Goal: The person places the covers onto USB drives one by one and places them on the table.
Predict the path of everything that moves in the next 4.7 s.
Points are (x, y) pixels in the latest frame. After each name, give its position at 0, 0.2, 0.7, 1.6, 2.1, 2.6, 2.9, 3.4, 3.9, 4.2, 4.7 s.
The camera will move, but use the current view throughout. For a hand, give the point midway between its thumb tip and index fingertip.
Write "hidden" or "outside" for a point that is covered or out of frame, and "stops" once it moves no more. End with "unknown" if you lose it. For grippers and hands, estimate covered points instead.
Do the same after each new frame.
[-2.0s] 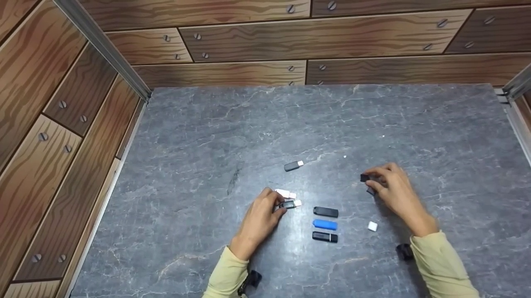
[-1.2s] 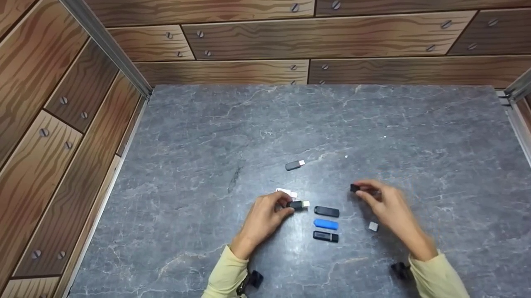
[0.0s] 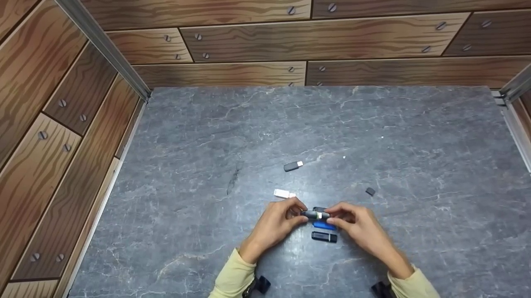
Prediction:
black USB drive: (311, 214) (311, 215) (316, 216) (324, 200) stops
black USB cap: (325, 216) (325, 216) (327, 217) (334, 200) stops
left hand: (314, 218) (315, 218) (318, 219) (324, 201) (324, 201) (304, 192) (289, 192) (289, 197) stops
right hand: (331, 218) (330, 219) (330, 219) (340, 203) (342, 203) (342, 204) (350, 201) (373, 210) (375, 227) stops

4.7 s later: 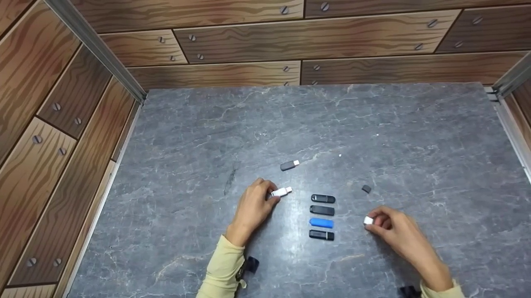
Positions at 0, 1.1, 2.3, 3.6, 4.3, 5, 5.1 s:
white USB drive: (281, 192) (312, 213) (318, 219) (319, 218) (320, 215) (322, 194) (322, 192)
white USB cap: (368, 220) (337, 218) (331, 220) (331, 220) (332, 217) (333, 194) (333, 191)
left hand: (285, 197) (313, 218) (320, 222) (323, 222) (324, 219) (325, 198) (324, 195)
right hand: (371, 225) (343, 221) (336, 224) (336, 223) (337, 220) (339, 197) (340, 195)

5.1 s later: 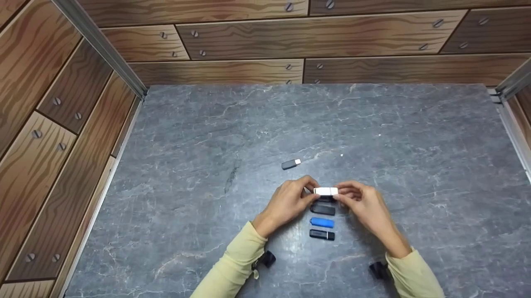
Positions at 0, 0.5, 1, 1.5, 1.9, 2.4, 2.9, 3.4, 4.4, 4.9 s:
gray USB drive: (290, 164) (290, 164) (290, 164) (290, 164) (290, 164) (290, 164) (290, 164) (290, 165) (296, 172) (306, 178)
gray USB cap: hidden hidden hidden hidden hidden hidden (367, 189) (368, 189) (363, 189) (352, 188)
left hand: (325, 195) (324, 190) (322, 190) (318, 187) (302, 177) (292, 169) (292, 169) (292, 169) (297, 176) (306, 182)
right hand: (341, 195) (339, 191) (338, 191) (340, 190) (345, 186) (364, 188) (374, 192) (372, 192) (368, 191) (358, 190)

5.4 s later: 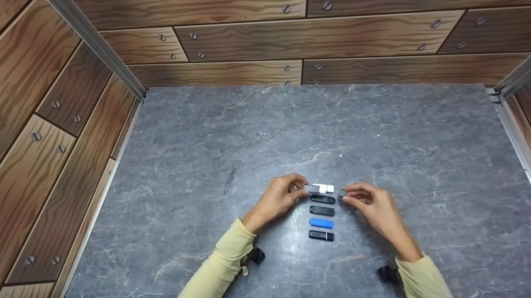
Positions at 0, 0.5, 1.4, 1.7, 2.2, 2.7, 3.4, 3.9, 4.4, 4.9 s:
gray USB drive: (314, 189) (320, 196) (320, 197) (320, 198) (320, 199) (322, 200) (323, 195) (323, 187) (322, 179) (322, 178)
gray USB cap: (342, 193) (336, 197) (333, 199) (334, 200) (333, 201) (333, 201) (334, 197) (333, 188) (332, 180) (332, 179)
left hand: (315, 192) (319, 198) (320, 201) (321, 201) (322, 202) (324, 202) (325, 199) (325, 189) (323, 182) (323, 180)
right hand: (349, 197) (343, 202) (339, 203) (338, 204) (338, 205) (339, 205) (340, 202) (341, 192) (339, 184) (341, 181)

